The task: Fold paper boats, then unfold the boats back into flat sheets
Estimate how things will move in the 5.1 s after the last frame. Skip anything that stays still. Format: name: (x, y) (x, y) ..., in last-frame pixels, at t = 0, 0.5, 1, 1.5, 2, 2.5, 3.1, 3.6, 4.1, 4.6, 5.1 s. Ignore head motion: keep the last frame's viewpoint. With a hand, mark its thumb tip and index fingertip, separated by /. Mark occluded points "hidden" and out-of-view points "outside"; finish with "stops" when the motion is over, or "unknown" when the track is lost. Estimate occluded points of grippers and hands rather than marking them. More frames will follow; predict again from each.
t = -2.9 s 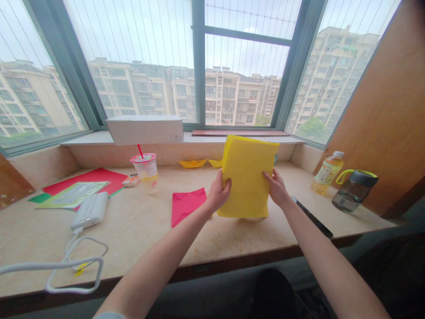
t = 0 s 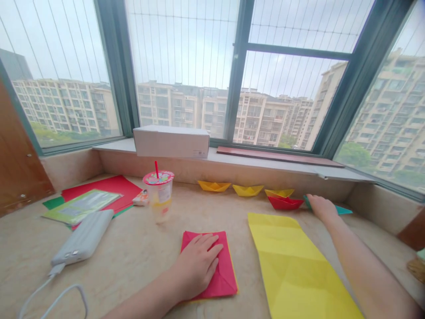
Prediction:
teal origami paper: (327, 207) (254, 200) (231, 226) (219, 217) (222, 218) (218, 217) (217, 232) (213, 237) (210, 225) (212, 222) (216, 217)
left hand: (217, 261)/(225, 250) (213, 246)/(216, 217) (210, 240)/(217, 229) (207, 232)/(214, 224) (206, 231)/(212, 217) (201, 225)/(209, 222) (200, 232)/(208, 228) (199, 231)/(206, 233) (193, 230)/(203, 227) (193, 232)/(201, 233) (191, 225)/(197, 229)
right hand: (315, 201)/(307, 198) (249, 229)/(231, 217) (213, 266)/(196, 260) (223, 254)/(208, 254) (228, 248)/(219, 244) (234, 248)/(218, 249) (232, 246)/(222, 239) (232, 274)/(215, 269) (236, 247)/(220, 246) (235, 262)/(225, 261) (224, 268)/(222, 266)

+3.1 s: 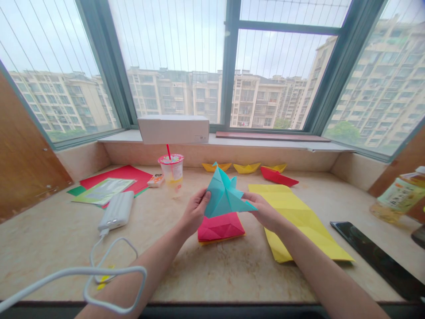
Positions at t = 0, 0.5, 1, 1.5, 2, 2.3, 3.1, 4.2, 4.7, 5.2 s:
teal origami paper: (224, 194) (223, 196) (219, 189) (220, 186) (223, 184) (222, 185) (219, 175) (233, 196) (242, 185) (247, 203)
left hand: (212, 193)/(217, 192) (212, 193)/(216, 196) (207, 193)/(213, 192) (207, 194)/(212, 196) (205, 190)/(209, 194) (207, 190)/(212, 192) (203, 186)/(206, 187) (214, 193)/(218, 192) (207, 186)/(208, 184) (207, 187)/(217, 191)
right hand: (238, 201)/(229, 199) (240, 214)/(226, 217) (241, 200)/(228, 204) (241, 208)/(233, 212) (233, 216)/(230, 218) (232, 217)/(236, 222) (253, 182)/(252, 187) (250, 185)/(246, 186) (284, 172)/(278, 182) (273, 175)/(268, 180)

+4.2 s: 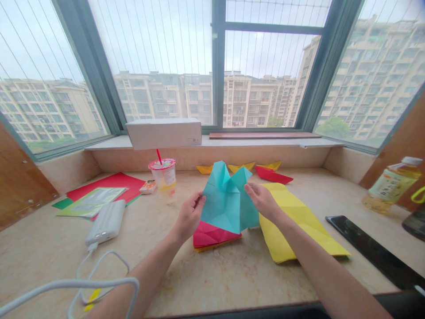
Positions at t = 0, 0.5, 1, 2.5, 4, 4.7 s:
teal origami paper: (228, 198) (236, 186) (242, 205) (240, 212) (242, 194) (236, 181)
left hand: (208, 197)/(212, 195) (200, 190)/(202, 187) (201, 191)/(211, 194) (198, 189)/(203, 191) (208, 199)/(213, 190) (206, 195)/(204, 189)
right hand: (244, 186)/(241, 187) (278, 171)/(273, 181) (267, 174)/(263, 180) (265, 176)/(261, 177) (278, 171)/(276, 168) (268, 176)/(261, 179)

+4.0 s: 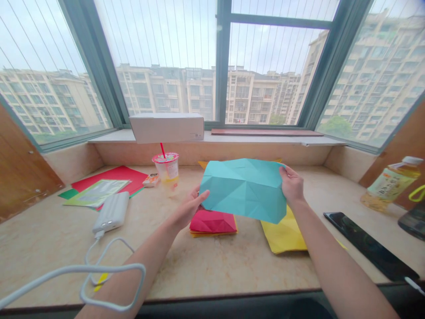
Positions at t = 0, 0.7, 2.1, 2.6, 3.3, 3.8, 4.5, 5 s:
teal origami paper: (243, 189) (237, 176) (241, 174) (227, 175) (228, 169) (244, 188) (239, 183) (282, 187)
left hand: (211, 192)/(215, 184) (208, 189)/(206, 183) (208, 189)/(208, 195) (201, 185)/(200, 191) (202, 185)/(201, 191) (208, 189)/(209, 192) (204, 187)/(202, 194) (203, 188)/(208, 193)
right hand: (279, 167)/(277, 165) (269, 173)/(262, 175) (272, 170)/(267, 170) (262, 182)/(261, 185) (261, 178)/(260, 179) (277, 170)/(265, 178) (268, 176)/(262, 174) (311, 194)/(308, 192)

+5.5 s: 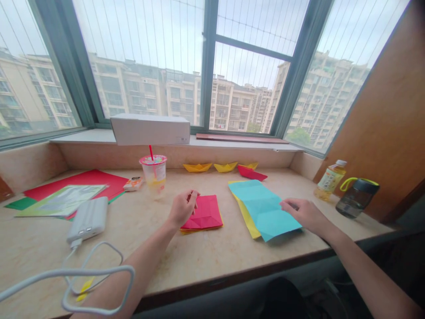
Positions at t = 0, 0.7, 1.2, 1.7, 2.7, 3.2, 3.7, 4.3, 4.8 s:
right hand: (281, 204)/(279, 208) (246, 208)/(246, 198) (246, 209)/(247, 199) (248, 212)/(248, 198) (243, 199)/(245, 191) stops

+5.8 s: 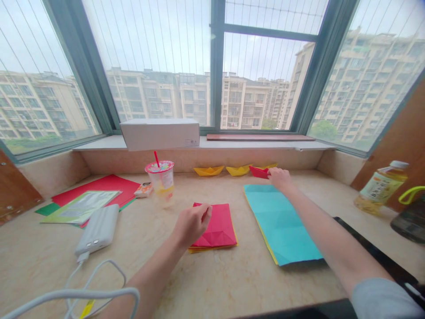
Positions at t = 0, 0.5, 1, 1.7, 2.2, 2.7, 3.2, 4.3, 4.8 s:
red paper boat: (261, 172) (217, 193) (217, 203) (219, 201) (212, 198) (214, 198) (215, 198) (202, 200) (217, 215)
left hand: (211, 210)/(211, 216) (216, 208)/(205, 189) (210, 201)/(206, 189) (208, 200)/(206, 189) (200, 196)/(204, 192) (203, 196)/(200, 189) (204, 196)/(199, 189) (198, 201)/(198, 197) (216, 206)/(214, 197)
right hand: (270, 175)/(268, 175) (222, 211)/(218, 208) (228, 219)/(221, 207) (230, 220)/(225, 198) (231, 213)/(226, 196) (228, 225)/(222, 213) (231, 216)/(232, 222) (235, 210)/(235, 218) (230, 213)/(222, 214)

